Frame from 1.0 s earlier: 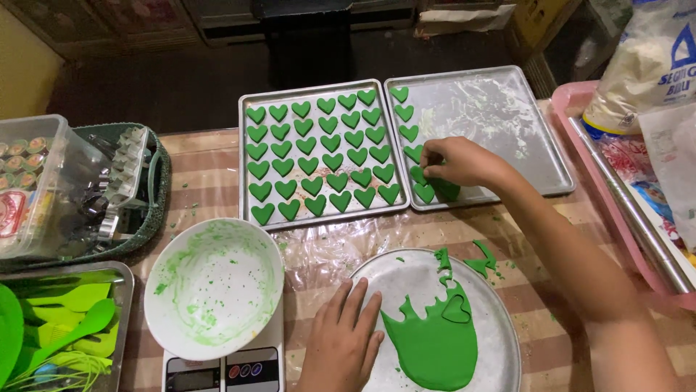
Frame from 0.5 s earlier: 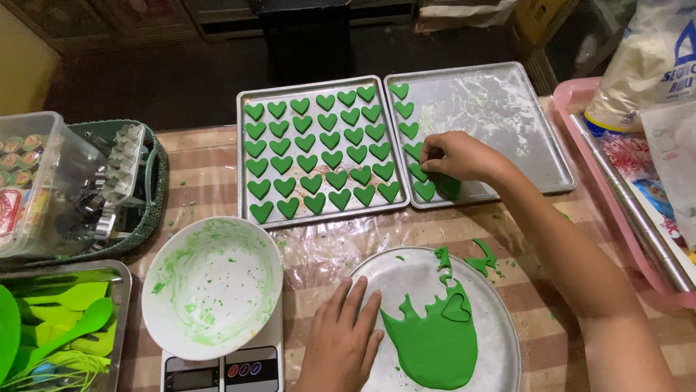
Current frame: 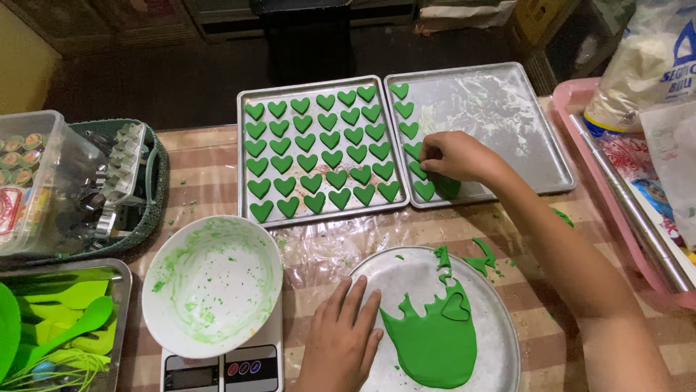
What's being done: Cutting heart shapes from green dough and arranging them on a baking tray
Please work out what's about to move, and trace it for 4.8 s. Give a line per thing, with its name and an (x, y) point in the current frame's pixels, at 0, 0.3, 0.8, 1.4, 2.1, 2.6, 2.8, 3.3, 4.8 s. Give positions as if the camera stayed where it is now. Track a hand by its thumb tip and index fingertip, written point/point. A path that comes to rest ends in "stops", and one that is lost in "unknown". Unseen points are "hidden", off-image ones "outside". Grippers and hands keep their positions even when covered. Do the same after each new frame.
left hand: (381, 329)/(379, 293) (382, 329)/(379, 292) (382, 329)/(380, 293) (382, 329)/(379, 292) (380, 329)/(378, 293) (381, 331)/(382, 300) (383, 332)/(383, 300) (386, 333)/(386, 304) (388, 343)/(391, 329)
right hand: (425, 166)/(426, 163) (458, 163)/(453, 150) (451, 166)/(446, 160) (452, 170)/(446, 162) (451, 157)/(445, 148) (461, 282)/(451, 271) (459, 313)/(448, 294) (451, 292)/(450, 288) (411, 311)/(409, 312)

